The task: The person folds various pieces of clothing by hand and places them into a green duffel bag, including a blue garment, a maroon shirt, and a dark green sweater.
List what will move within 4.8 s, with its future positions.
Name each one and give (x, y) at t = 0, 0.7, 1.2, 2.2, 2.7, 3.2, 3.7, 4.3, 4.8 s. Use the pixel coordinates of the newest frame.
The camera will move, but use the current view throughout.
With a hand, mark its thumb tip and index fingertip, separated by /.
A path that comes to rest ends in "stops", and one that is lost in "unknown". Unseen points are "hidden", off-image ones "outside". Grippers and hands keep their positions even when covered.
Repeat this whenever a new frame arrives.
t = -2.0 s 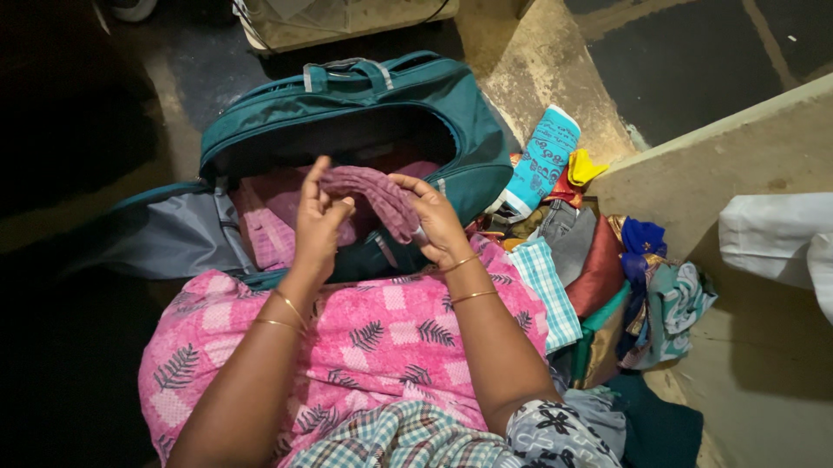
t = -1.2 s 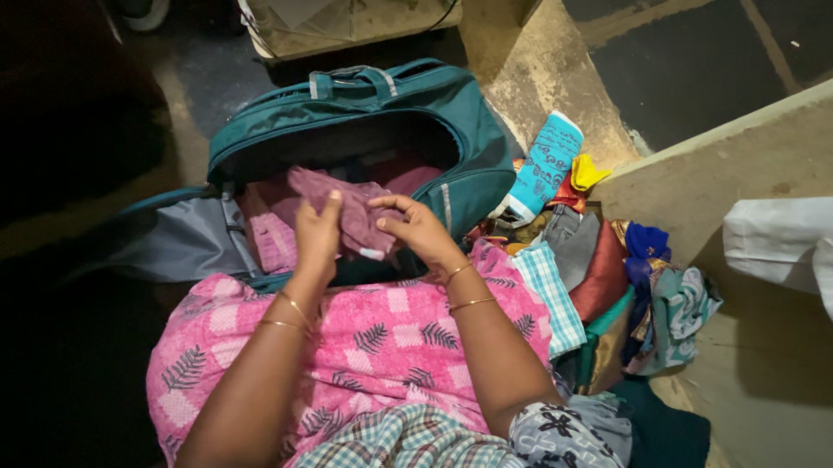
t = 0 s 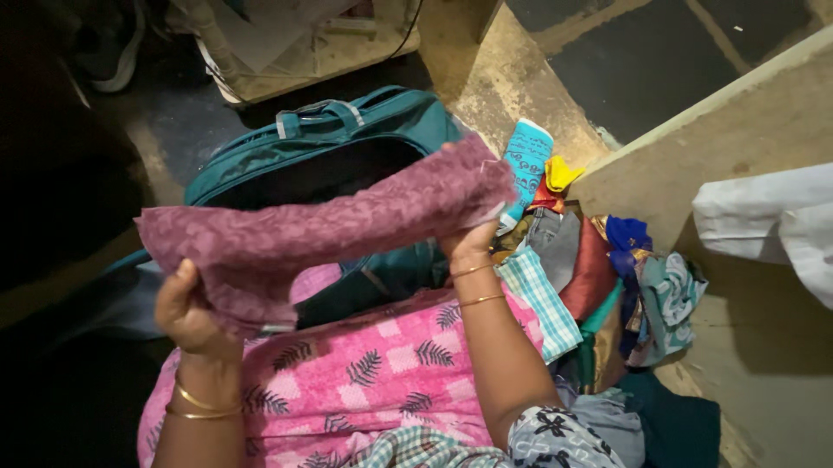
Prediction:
maroon patterned cloth: (332, 227) (395, 238) (360, 270) (320, 235) (371, 235) (386, 223) (344, 253) (350, 234) (417, 188)
green duffel bag: (332, 182) (332, 182) (332, 182) (332, 182) (332, 182) (332, 182) (332, 182) (332, 182) (283, 205)
left hand: (181, 265)/(203, 232) (310, 241)/(318, 237) (323, 243)/(339, 231) (280, 237)/(313, 209) (286, 235)/(324, 214) (310, 237)/(328, 231) (323, 238)/(349, 222) (292, 226)/(313, 216) (428, 341)/(403, 285)
right hand: (486, 173)/(474, 146) (435, 208)/(423, 176) (347, 253)/(347, 222) (334, 284)/(319, 260) (407, 210)/(375, 198) (407, 206)/(389, 173) (333, 269)/(338, 203) (381, 245)/(374, 213) (434, 189)/(425, 168)

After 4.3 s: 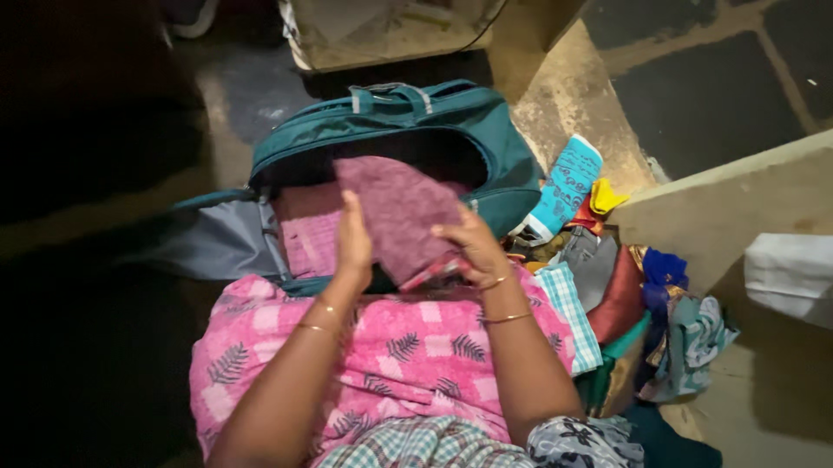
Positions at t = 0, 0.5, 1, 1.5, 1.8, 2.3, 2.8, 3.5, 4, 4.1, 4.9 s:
maroon patterned cloth: (404, 214) (477, 182) (420, 186) (421, 208) (440, 210) stops
navy and light blue garment: (652, 331) (652, 331) (652, 331) (652, 331) (652, 331) (652, 331) (652, 331) (652, 331) (653, 325) (651, 324) (616, 335)
green duffel bag: (384, 156) (361, 175) (375, 170) (392, 177) (388, 162) stops
teal and white patterned towel: (692, 344) (692, 344) (692, 344) (692, 344) (692, 344) (692, 344) (692, 344) (692, 344) (692, 344) (692, 344) (705, 375)
left hand: (351, 195)/(368, 190) (456, 333)/(438, 275) (453, 330)/(437, 268) (444, 296)/(436, 244) (438, 278)/(433, 227) (471, 303)/(483, 265) (578, 410)/(606, 368) (581, 428)/(589, 402) (591, 423)/(597, 404) (592, 423)/(599, 405) (589, 422)/(592, 402)
right hand: (435, 231)/(431, 199) (493, 187)/(488, 165) (441, 184)/(440, 175) (449, 209)/(444, 165) (479, 291)/(499, 245) (518, 338)/(539, 307) (508, 338)/(529, 299) (621, 343)/(637, 339) (652, 343)/(665, 348) (659, 347)/(662, 349) (597, 360)/(609, 356)

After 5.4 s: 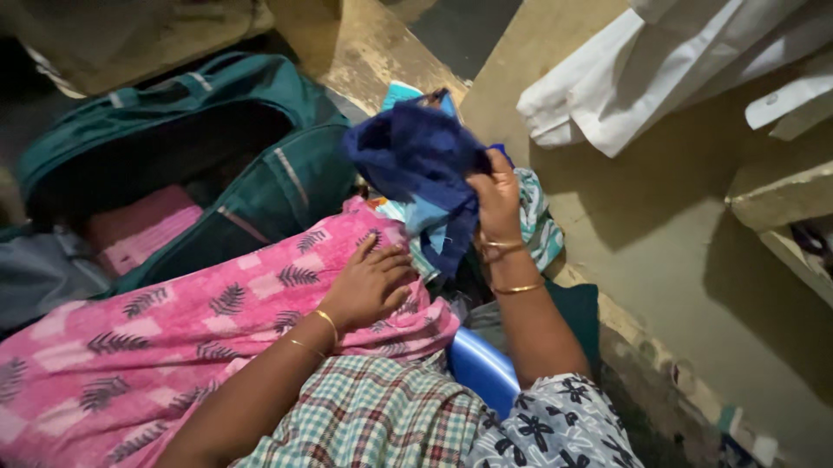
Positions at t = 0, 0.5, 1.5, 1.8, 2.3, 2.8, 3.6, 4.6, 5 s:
navy and light blue garment: (416, 175) (345, 244) (354, 275) (353, 281) (338, 298) (345, 298) (328, 273) (296, 160) (197, 187)
green duffel bag: (182, 162) (182, 162) (182, 162) (182, 162) (182, 162) (182, 162) (182, 162) (207, 186) (218, 183)
left hand: (407, 292)/(413, 273) (313, 279)/(307, 256) (368, 333)/(377, 283) (327, 282)/(280, 234) (331, 303)/(328, 264) (310, 312)/(318, 271) (245, 253)/(232, 220) (273, 306)/(266, 253) (264, 290)/(261, 233)
right hand: (468, 178)/(466, 159) (450, 212)/(434, 207) (390, 260)/(391, 232) (387, 274)/(389, 235) (345, 267)/(354, 203) (397, 192)/(348, 196) (353, 271)/(345, 232) (308, 168)/(313, 135) (212, 183)/(201, 138)

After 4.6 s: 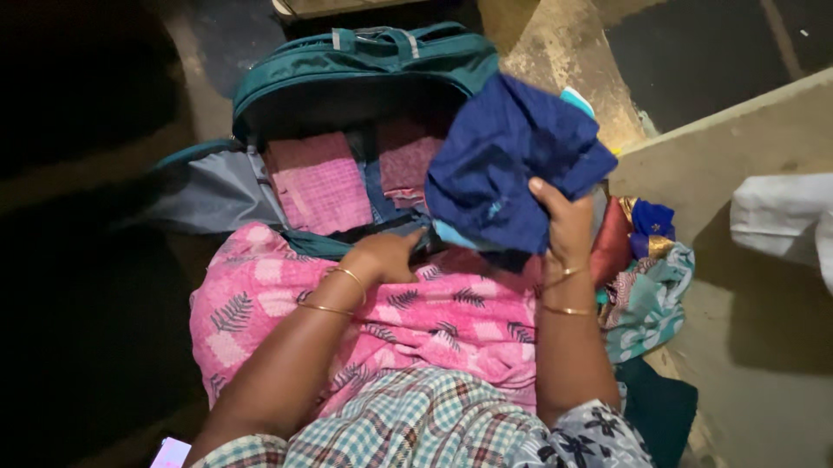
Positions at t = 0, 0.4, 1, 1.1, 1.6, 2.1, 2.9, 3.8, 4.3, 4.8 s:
navy and light blue garment: (514, 166) (391, 141) (418, 96) (429, 101) (436, 133) stops
small grey-purple cloth: hidden hidden hidden hidden hidden hidden (606, 367) (606, 367) (551, 357) (548, 349)
green duffel bag: (364, 124) (371, 118) (371, 117) (373, 117) (378, 120) (373, 108) stops
left hand: (414, 281)/(422, 227) (417, 267)/(428, 209) (411, 248)/(426, 190) (410, 248)/(426, 190) (420, 212)/(418, 158) (423, 202)/(416, 152) (428, 210)/(427, 178) (542, 358)/(559, 325) (545, 357)/(561, 329) (547, 351)/(560, 322)
right hand: (530, 184)/(545, 152) (403, 141)/(412, 95) (428, 95)/(426, 89) (436, 104)/(435, 92) (409, 148)/(403, 109) (479, 222)/(493, 180) (506, 246)/(524, 229) (563, 312)/(565, 300) (522, 336)/(528, 323) (518, 336)/(517, 331)

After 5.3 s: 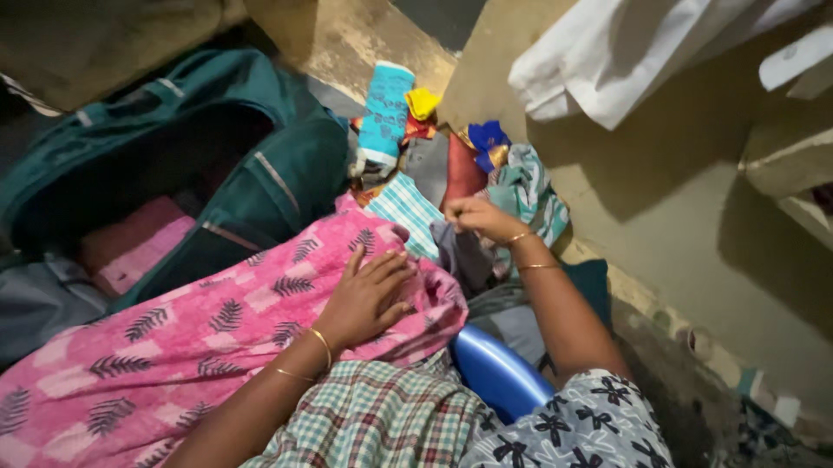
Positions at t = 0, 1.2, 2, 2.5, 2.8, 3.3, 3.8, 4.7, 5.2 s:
small grey-purple cloth: (462, 254) (14, 223) (2, 138) (157, 248) (141, 242) hidden hidden hidden hidden
green duffel bag: (176, 169) (176, 169) (177, 194) (154, 182) (139, 178) (335, 177) stops
left hand: (405, 306)/(410, 269) (190, 231)/(112, 197) (259, 304)/(258, 255) (245, 293)/(255, 262) (253, 276)/(240, 253) (219, 251)/(179, 203) (229, 253)/(191, 204) (233, 255)/(205, 222) unknown
right hand: (456, 228)/(458, 228) (191, 242)/(159, 198) (181, 174)/(149, 138) (240, 268)/(219, 262) (216, 249)/(193, 232) (236, 220)/(218, 168) (295, 241)/(303, 194) (284, 229)/(295, 185) (267, 228)/(280, 186)

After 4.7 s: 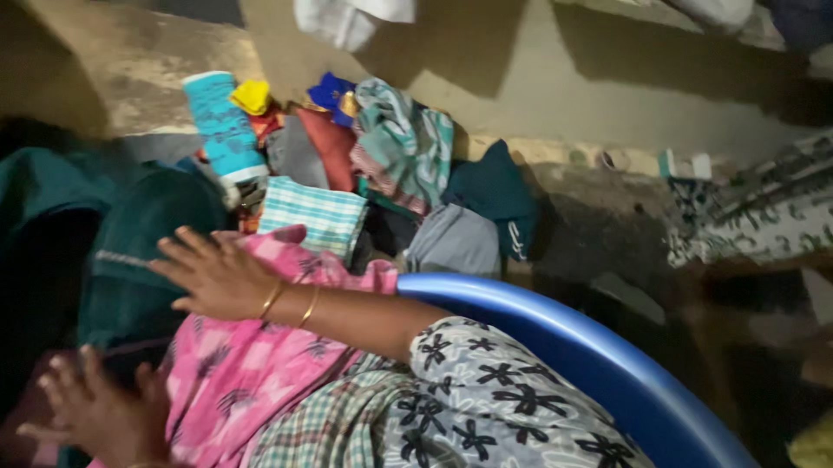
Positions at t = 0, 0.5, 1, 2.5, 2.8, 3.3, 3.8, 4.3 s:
dark green sweater: (495, 195) (495, 195) (495, 195) (476, 194) (477, 183) (402, 132) (212, 230) (242, 368)
right hand: (178, 307)/(153, 261) (161, 317)/(140, 270) (235, 228)/(229, 180) (473, 196)/(504, 182) (481, 177)/(505, 165) (424, 126)/(430, 87) (364, 210)/(335, 120) (300, 249)/(287, 235)

